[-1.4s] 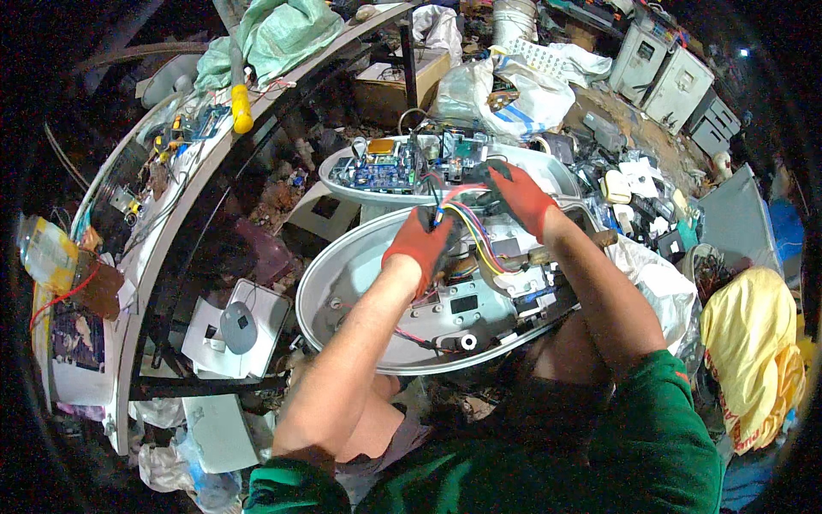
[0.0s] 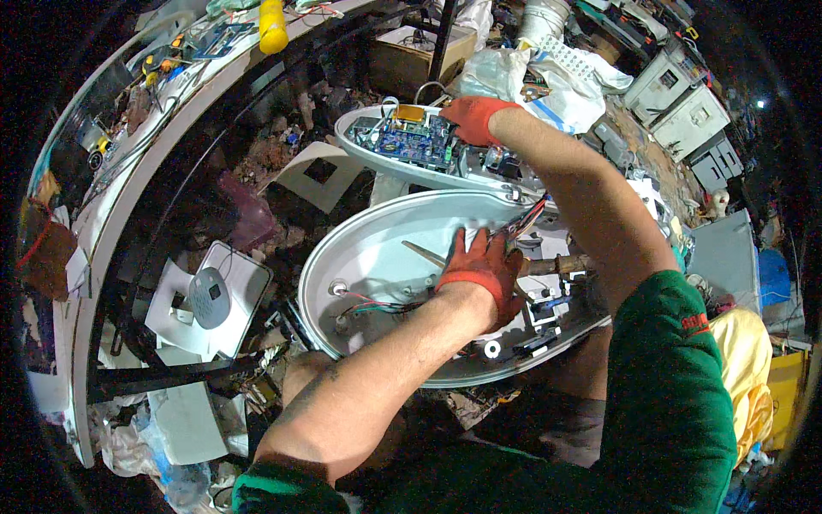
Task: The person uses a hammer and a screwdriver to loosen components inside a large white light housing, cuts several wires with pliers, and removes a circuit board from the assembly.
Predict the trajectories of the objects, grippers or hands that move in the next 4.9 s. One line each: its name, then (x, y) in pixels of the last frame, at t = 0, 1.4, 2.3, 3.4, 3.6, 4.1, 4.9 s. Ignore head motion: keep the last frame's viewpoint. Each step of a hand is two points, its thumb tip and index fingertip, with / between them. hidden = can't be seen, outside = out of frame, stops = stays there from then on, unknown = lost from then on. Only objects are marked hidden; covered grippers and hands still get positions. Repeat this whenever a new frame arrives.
large white hinged oval housing: (450, 251) (456, 246) (466, 240) (471, 237) (458, 238) (461, 244) (453, 246)
black cable: hidden (475, 121) (472, 98) (459, 103) (459, 115) (493, 99) (451, 82)
wooden-handled screwdriver: (443, 262) (496, 294) (477, 258) stops
left hand: (514, 300)/(512, 251) (493, 286)/(481, 249) (446, 230)/(420, 195) (455, 233)/(433, 190) (446, 234)/(426, 192) (454, 236)/(430, 194) (439, 240)/(415, 197)
right hand: (458, 133)/(445, 120) (461, 85)/(461, 68) (488, 92)/(489, 87) (461, 93)/(458, 80) (465, 113)/(458, 100) (472, 67)/(477, 62) (456, 87)/(460, 77)

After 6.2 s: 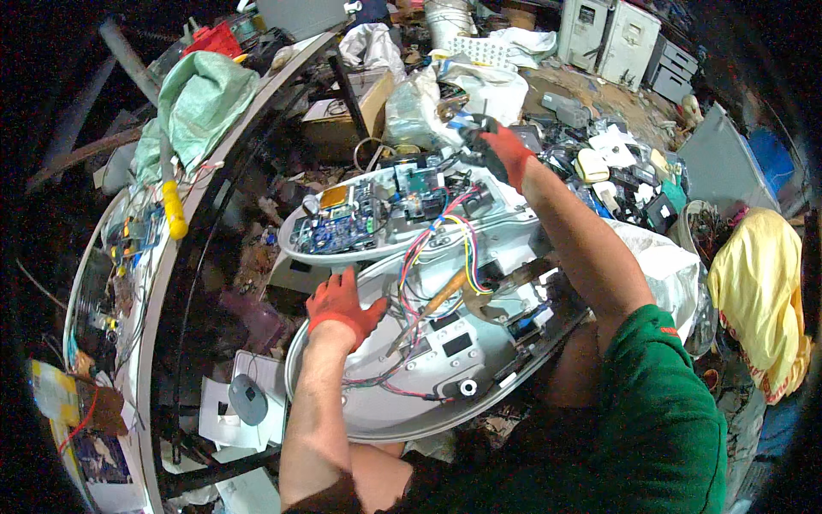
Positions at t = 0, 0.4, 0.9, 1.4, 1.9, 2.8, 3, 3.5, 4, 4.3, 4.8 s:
large white hinged oval housing: (430, 302) (443, 299) (442, 295) (436, 298) (428, 297) (448, 286) (446, 291) (436, 291) (435, 290) (439, 290) (462, 281)
left hand: (384, 304)/(349, 268) (394, 301)/(357, 264) (404, 296)/(369, 257) (403, 293)/(372, 258) (407, 295)/(378, 258) (343, 250)/(323, 236) (371, 233)/(353, 219) (373, 235)/(358, 224) (373, 233)/(359, 220) (397, 240)/(388, 232) (357, 213)/(343, 200)
right hand: (475, 129)/(473, 125) (505, 124)/(504, 119) (451, 180)/(446, 150) (431, 171)/(422, 135) (394, 178)/(392, 168) (476, 408)/(455, 375) (472, 429)/(448, 409) (479, 399)/(462, 377) (485, 399)/(467, 375) (482, 404)/(467, 378) (485, 412)/(470, 387)

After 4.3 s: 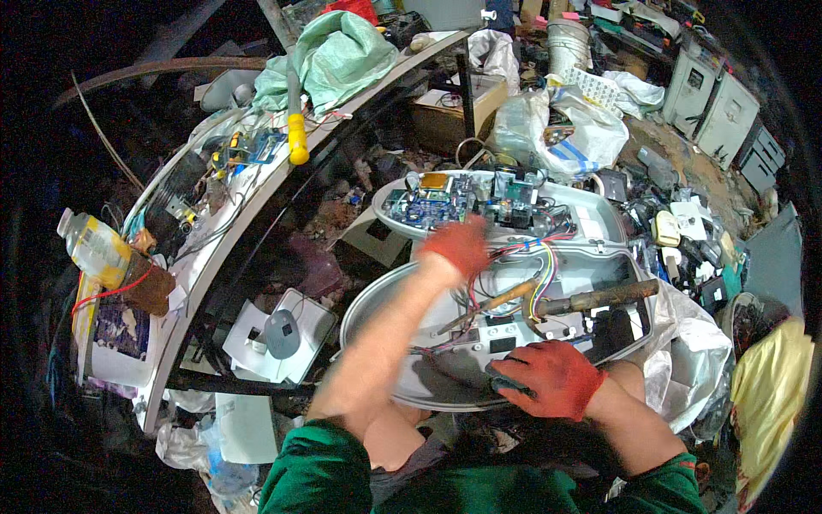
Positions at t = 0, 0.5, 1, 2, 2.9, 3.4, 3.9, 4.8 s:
large white hinged oval housing: (497, 287) (509, 285) (501, 291) (502, 294) (485, 299) (503, 300) (488, 303) (497, 300)
left hand: (469, 237)/(462, 228) (443, 203)/(432, 188) (387, 184)/(369, 184) (384, 188)/(378, 189) (377, 187)/(367, 181) (400, 175)/(394, 172) (391, 173)/(384, 171) (349, 153)/(350, 168)
right hand: (502, 396)/(496, 371) (502, 406)/(496, 380) (495, 412)/(493, 388) (495, 421)/(496, 393) (498, 432)/(495, 405) (502, 427)/(500, 401) (503, 432)/(497, 402) (509, 430)/(502, 399)

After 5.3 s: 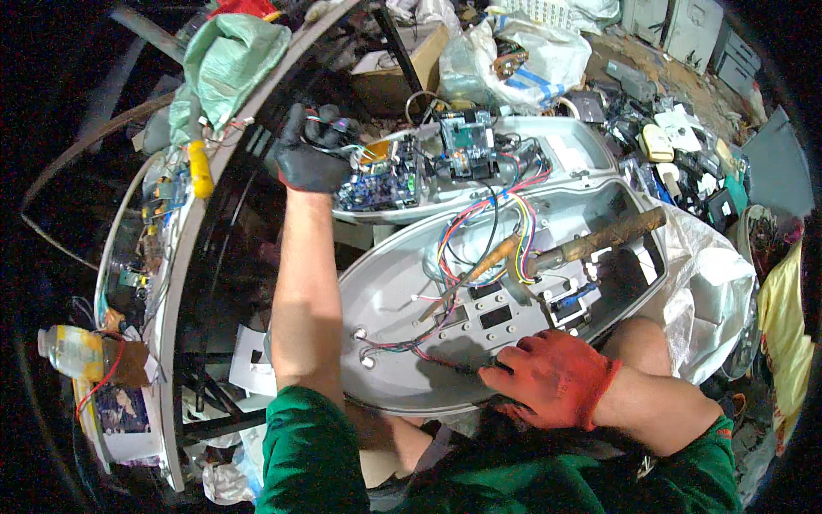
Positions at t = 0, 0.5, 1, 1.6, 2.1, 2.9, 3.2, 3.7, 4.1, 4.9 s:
short wire with white connectors: (329, 131) (377, 217) (410, 311) (396, 325) (536, 263) hidden hidden hidden hidden hidden
left hand: (291, 113)/(305, 113) (293, 171)/(325, 185) (330, 259)/(357, 241) (314, 278)/(340, 267) (367, 266)/(383, 253) (473, 304)/(471, 289) (344, 214)/(337, 197) (367, 156)/(329, 153) (368, 161)/(343, 161) (358, 160)/(340, 158)
right hand: (507, 404)/(497, 373) (499, 374)/(511, 258) (477, 378)/(470, 314) (463, 388)/(452, 329) (560, 281)/(557, 246) (137, 117)/(122, 99) (364, 308)/(342, 269) (546, 402)/(529, 379) (562, 412)/(548, 383) (565, 408)/(548, 375)

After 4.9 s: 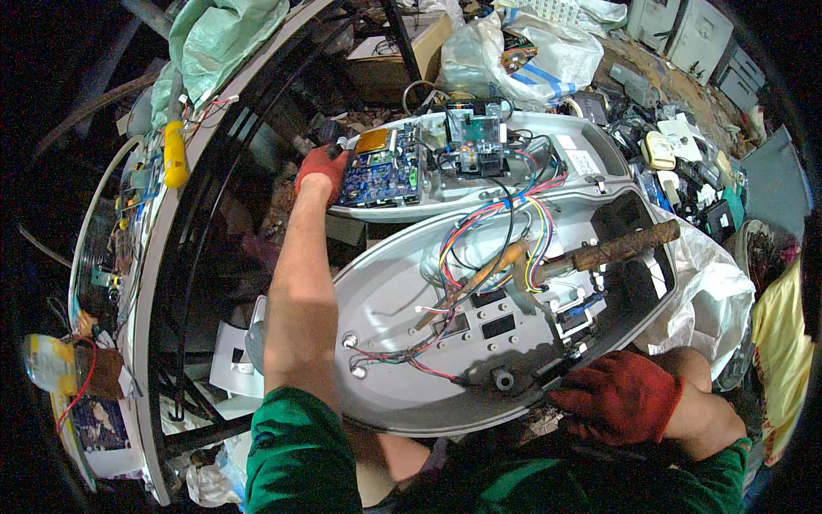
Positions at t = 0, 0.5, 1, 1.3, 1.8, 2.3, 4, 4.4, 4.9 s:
large white hinged oval housing: (485, 267) (489, 267) (467, 275) (494, 267) (482, 270) (492, 269) (468, 276) (465, 274) (488, 272)
small white component: (339, 145) (350, 153) hidden hidden hidden hidden hidden (335, 155) (363, 143)
left hand: (343, 152)/(323, 150) (326, 148)/(309, 155) (302, 156)/(299, 167) (344, 167)/(338, 148) (321, 171)/(318, 152) (319, 155)/(310, 159) (324, 156)/(309, 148) (313, 157)/(303, 150) (333, 145)/(342, 139)
right hand: (573, 429)/(556, 396) (571, 426)/(553, 399) (568, 432)/(550, 405) (570, 430)/(553, 393) (560, 436)/(542, 396) (566, 438)/(546, 400) (562, 413)/(541, 384) (349, 142)/(333, 129) (385, 165)/(364, 153)

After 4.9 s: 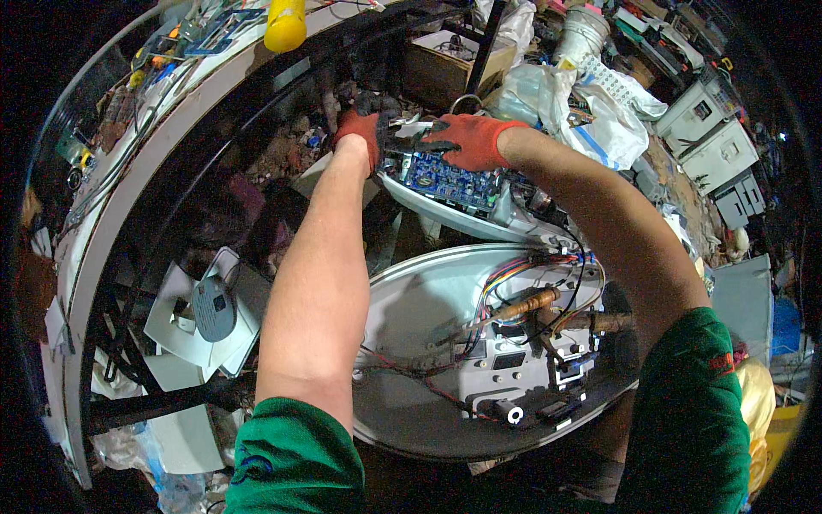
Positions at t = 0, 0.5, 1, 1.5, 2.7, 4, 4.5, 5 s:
large white hinged oval housing: (495, 302) (489, 302) (490, 301) (495, 304) (482, 303) (493, 294) (485, 296) (521, 318)
small white component: (406, 127) (392, 118) (399, 118) (412, 89) (434, 84) hidden (575, 307) hidden
left hand: (376, 115)/(384, 113) (367, 115)/(365, 114) (384, 114)/(386, 111) (418, 105)/(417, 90) (371, 136)/(369, 118) (382, 147)/(374, 121) (359, 135)/(344, 107) (463, 256)/(422, 239)
right hand: (446, 162)/(423, 140) (423, 148)/(398, 133) (436, 142)/(419, 121) (402, 131)/(393, 107) (419, 85)/(407, 107) (530, 150)/(521, 137) (595, 339)/(585, 319) (607, 323)/(600, 290)

